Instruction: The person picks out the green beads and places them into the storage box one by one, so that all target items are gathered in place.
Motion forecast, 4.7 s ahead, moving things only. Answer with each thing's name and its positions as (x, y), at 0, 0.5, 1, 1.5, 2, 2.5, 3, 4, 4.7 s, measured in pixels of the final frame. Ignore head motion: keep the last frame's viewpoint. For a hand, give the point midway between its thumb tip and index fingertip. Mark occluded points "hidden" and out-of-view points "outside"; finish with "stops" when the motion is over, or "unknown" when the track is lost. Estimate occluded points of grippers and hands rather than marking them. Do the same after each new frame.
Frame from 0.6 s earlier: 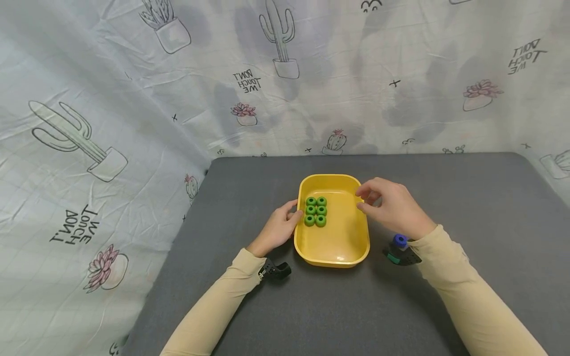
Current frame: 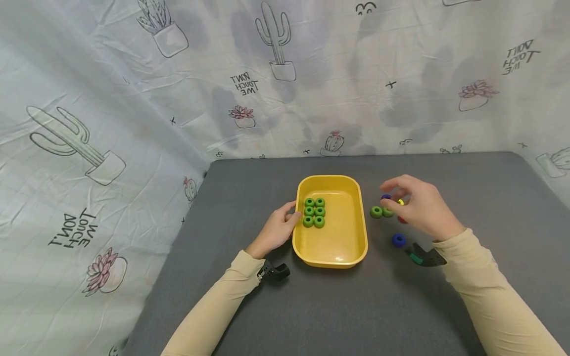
right hand: (380, 199) (389, 202) (384, 209) (380, 213) (380, 217) (382, 223) (382, 223) (379, 210) (379, 206)

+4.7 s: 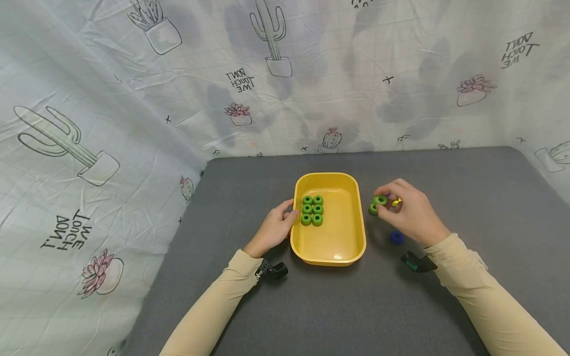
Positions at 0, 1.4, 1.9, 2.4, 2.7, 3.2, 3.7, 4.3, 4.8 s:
green ring bead: (380, 201) (328, 200) (311, 209) (306, 222) (305, 227) stops
right hand: (377, 203) (324, 204) (307, 212) (303, 226) (303, 229) (302, 229) (304, 220) (322, 211) (345, 206)

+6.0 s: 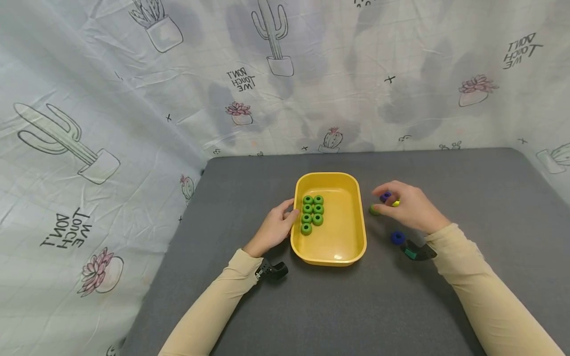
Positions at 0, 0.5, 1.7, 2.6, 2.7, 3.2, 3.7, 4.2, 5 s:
green ring bead: (374, 210) (374, 210) (374, 210) (376, 202) (376, 199) (368, 202) (356, 204) (333, 202) (317, 214)
right hand: (372, 202) (370, 208) (368, 216) (372, 203) (372, 201) (363, 203) (351, 207) (331, 205) (313, 216)

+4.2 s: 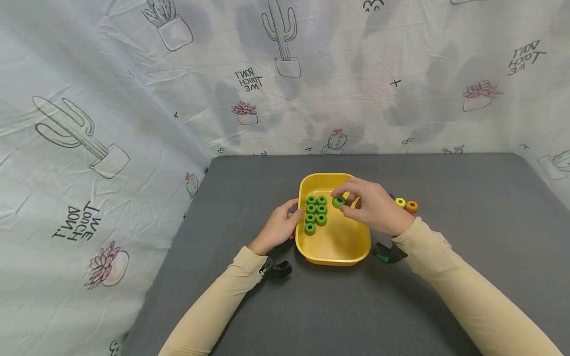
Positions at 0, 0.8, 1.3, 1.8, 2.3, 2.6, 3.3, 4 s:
green ring bead: (338, 202) (321, 213) (321, 224) (320, 230) stops
right hand: (336, 205) (318, 216) (318, 228) (318, 229) (322, 220) (327, 205) (360, 178) (393, 175)

